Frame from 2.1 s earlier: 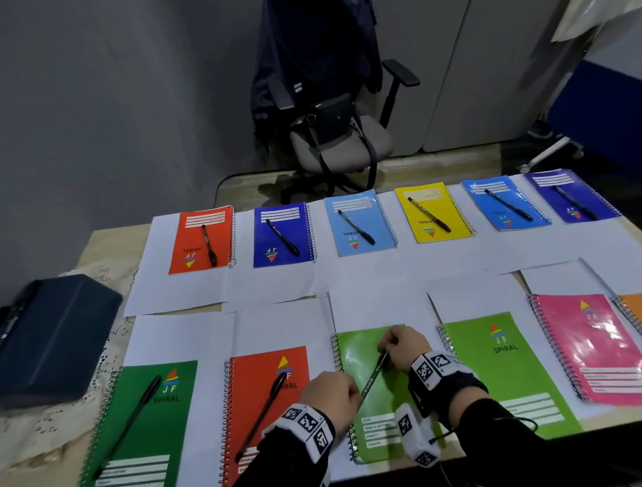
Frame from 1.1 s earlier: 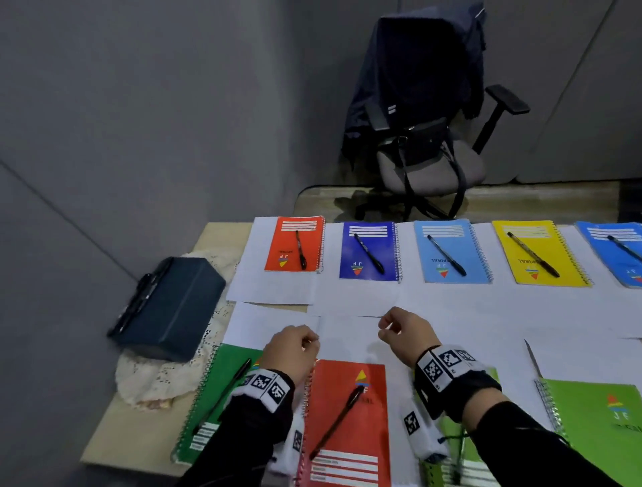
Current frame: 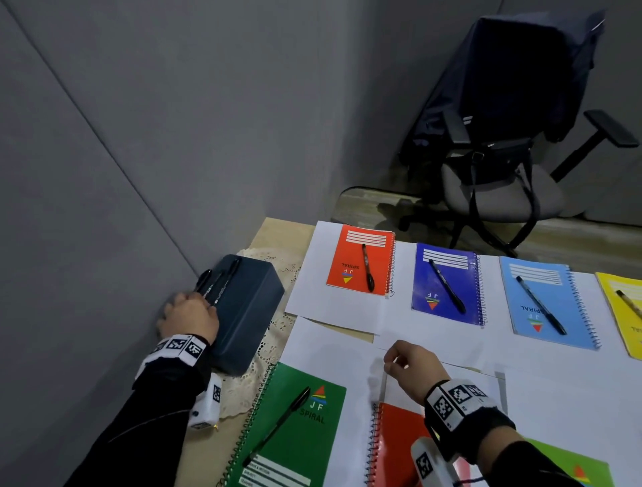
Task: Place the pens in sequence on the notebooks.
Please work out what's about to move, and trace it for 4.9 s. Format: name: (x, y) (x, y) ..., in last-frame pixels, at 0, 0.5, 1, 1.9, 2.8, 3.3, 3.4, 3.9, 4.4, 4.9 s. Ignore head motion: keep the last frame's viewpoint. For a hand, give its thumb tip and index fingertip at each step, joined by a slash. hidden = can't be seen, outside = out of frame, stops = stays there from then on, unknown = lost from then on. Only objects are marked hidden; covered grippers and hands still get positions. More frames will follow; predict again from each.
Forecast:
black ballpoint pen: (223, 282) (379, 305) (574, 399) outside hidden hidden hidden hidden hidden hidden
black ballpoint pen: (210, 285) (210, 285) (210, 285) (210, 285) (210, 285) (210, 285) (210, 285) (210, 283) (228, 292) (396, 305)
left hand: (211, 308)/(203, 309) (353, 320)/(352, 323) (550, 413)/(544, 411) outside/(602, 482) (601, 459)/(582, 445) (387, 354)/(383, 355) (347, 341)/(344, 338) (202, 313)/(188, 303) (213, 305)/(211, 306) (380, 319)/(379, 321)
right hand: (388, 362)/(388, 364) (418, 338)/(418, 338) (590, 380)/(600, 372) outside outside (501, 391)/(504, 392) (473, 381)/(477, 382) (426, 359)/(431, 361) (432, 349)/(435, 351) (441, 338)/(434, 332)

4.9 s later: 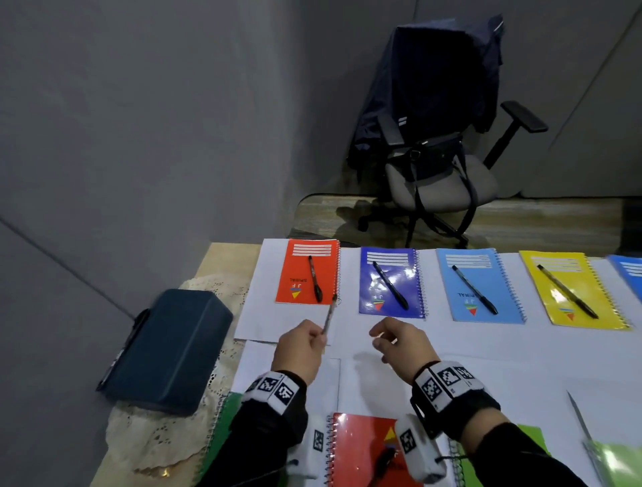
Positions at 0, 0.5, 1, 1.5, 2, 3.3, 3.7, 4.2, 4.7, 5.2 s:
black ballpoint pen: (328, 317) (463, 358) (583, 387) outside outside outside outside outside hidden hidden
left hand: (320, 332)/(320, 334) (435, 353)/(435, 351) (529, 371)/(533, 370) (625, 425)/(616, 417) (634, 453)/(620, 444) outside/(623, 446) outside/(619, 424) (500, 388)/(488, 379) (308, 367)/(300, 355) (140, 360)/(125, 346)
right hand: (378, 341)/(370, 336) (477, 354)/(467, 354) (562, 389)/(555, 383) outside outside outside outside (567, 390)/(571, 386) (402, 391)/(404, 385) (341, 383)/(342, 379)

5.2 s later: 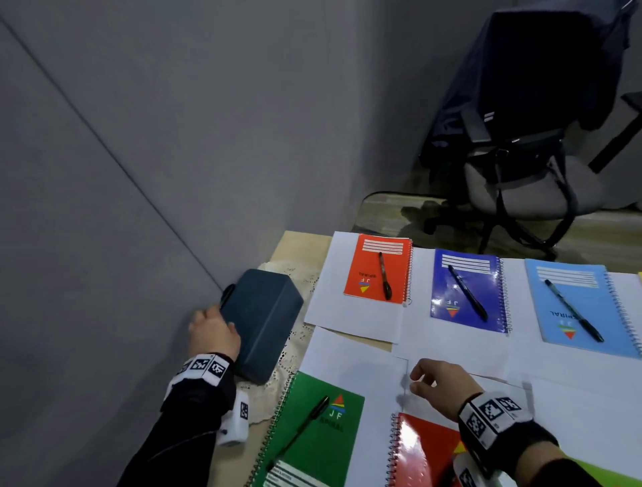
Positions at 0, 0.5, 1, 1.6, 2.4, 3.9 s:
black ballpoint pen: (226, 296) (220, 298) (219, 294) (221, 292) hidden (343, 314)
left hand: (227, 327)/(216, 313) (214, 335)/(208, 322) (213, 322)/(224, 301) (212, 324)/(224, 302) (224, 305)/(233, 274) (354, 290)/(355, 263)
right hand: (410, 384)/(412, 380) (393, 379)/(395, 376) (343, 353)/(343, 350) (358, 366)/(357, 362) (363, 378)/(361, 373) (387, 348)/(388, 354)

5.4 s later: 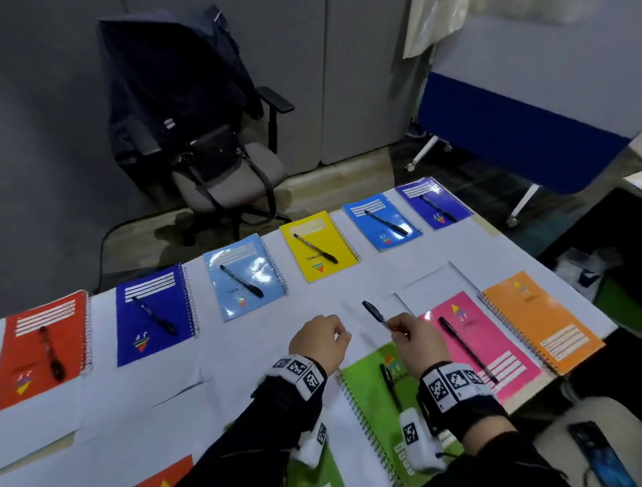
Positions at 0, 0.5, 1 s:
black ballpoint pen: (382, 319) (514, 303) (522, 308)
left hand: (346, 327)/(343, 330) (397, 344)/(394, 338) (391, 347)/(388, 336)
right hand: (397, 333)/(387, 326) (531, 319)/(521, 314) (536, 320)/(531, 318)

